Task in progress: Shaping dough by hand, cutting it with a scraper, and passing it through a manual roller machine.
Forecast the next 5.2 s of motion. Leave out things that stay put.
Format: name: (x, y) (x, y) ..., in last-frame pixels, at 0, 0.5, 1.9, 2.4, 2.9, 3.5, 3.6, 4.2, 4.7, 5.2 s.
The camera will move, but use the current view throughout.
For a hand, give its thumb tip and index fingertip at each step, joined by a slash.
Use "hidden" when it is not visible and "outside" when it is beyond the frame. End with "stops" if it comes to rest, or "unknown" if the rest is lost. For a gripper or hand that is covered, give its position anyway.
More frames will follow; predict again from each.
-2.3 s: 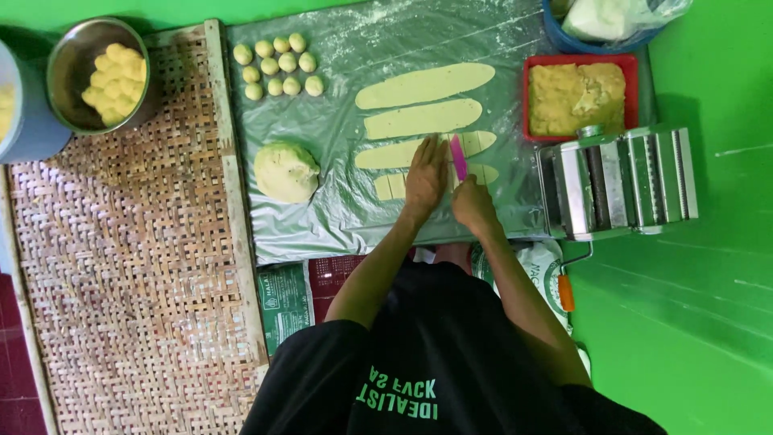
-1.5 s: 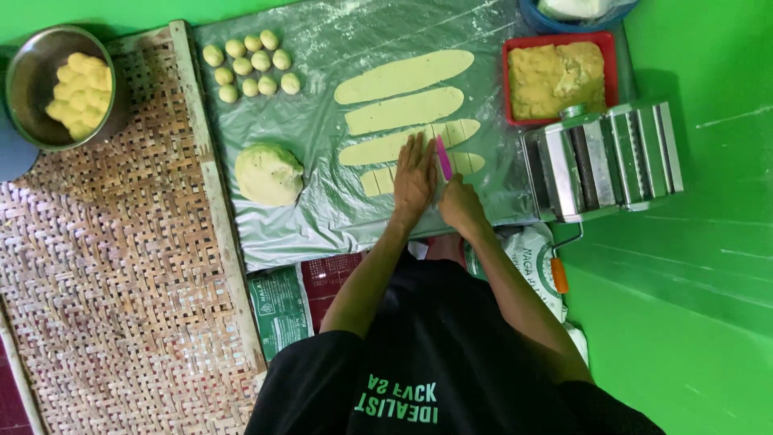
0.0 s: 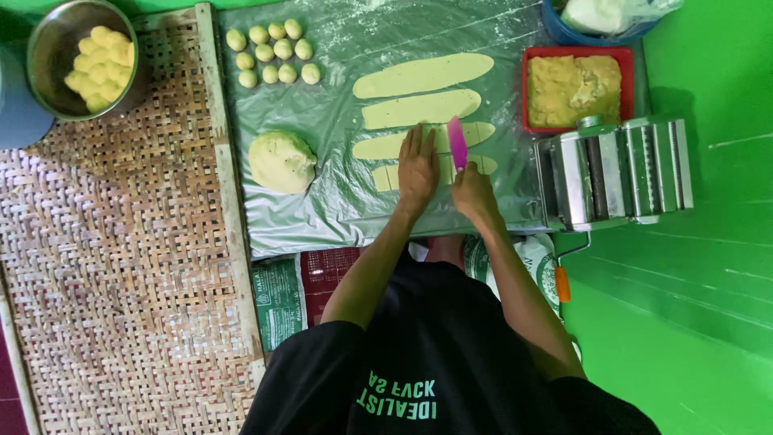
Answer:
pink plastic knife: (458, 145) (445, 143) (442, 138) (443, 142) (443, 146) (439, 153) (438, 156) (444, 166) stops
left hand: (433, 150)/(433, 130) (434, 148)/(433, 127) (435, 147)/(432, 126) (430, 150)/(429, 127) (432, 152)/(431, 129) (431, 150)/(429, 129) (429, 152)/(427, 129) (420, 161)/(427, 141) (425, 165)/(432, 145) (422, 160)/(422, 139)
right hand: (460, 173)/(463, 177) (447, 169)/(450, 172) (442, 165)/(449, 166) (443, 172)/(450, 172) (442, 175)/(449, 177) (438, 186)/(447, 183) (440, 192)/(447, 187) (446, 195)/(452, 195) stops

